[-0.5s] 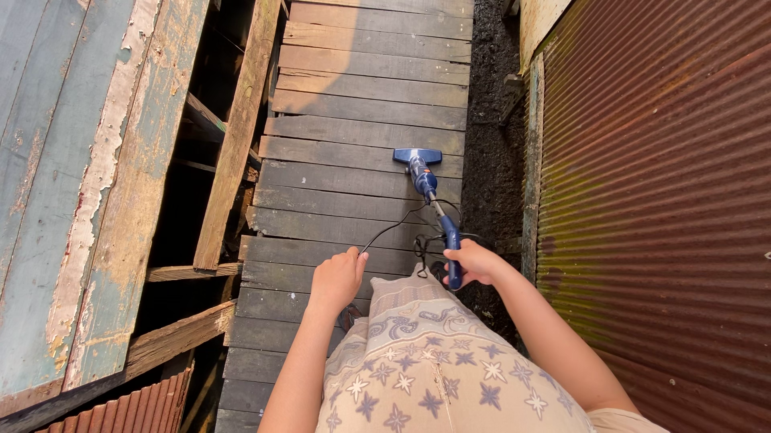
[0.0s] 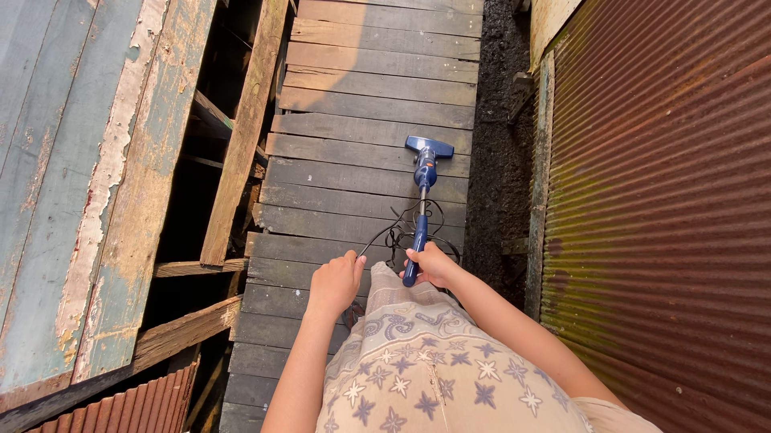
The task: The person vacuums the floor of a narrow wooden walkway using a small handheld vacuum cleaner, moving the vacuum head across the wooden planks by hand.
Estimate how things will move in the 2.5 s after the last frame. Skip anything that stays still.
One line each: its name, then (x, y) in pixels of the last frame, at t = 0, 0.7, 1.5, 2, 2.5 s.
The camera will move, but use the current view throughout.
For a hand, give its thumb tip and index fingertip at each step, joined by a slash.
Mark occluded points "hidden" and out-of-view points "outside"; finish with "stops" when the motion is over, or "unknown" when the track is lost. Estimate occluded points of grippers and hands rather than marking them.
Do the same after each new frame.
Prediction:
blue stick vacuum cleaner: (424, 186) (452, 161) (458, 128) (439, 87) (430, 52)
black power cord: (392, 225) (421, 211) (441, 179) (414, 102) (393, 56)
left hand: (363, 257)/(351, 266) (391, 243)/(379, 250) (418, 215)/(405, 224) (389, 127)/(377, 136) (364, 81)/(352, 91)
right hand: (409, 251)/(414, 251) (467, 234)/(477, 230) (473, 192)/(480, 192) (450, 159)/(456, 159) (431, 118)/(438, 120)

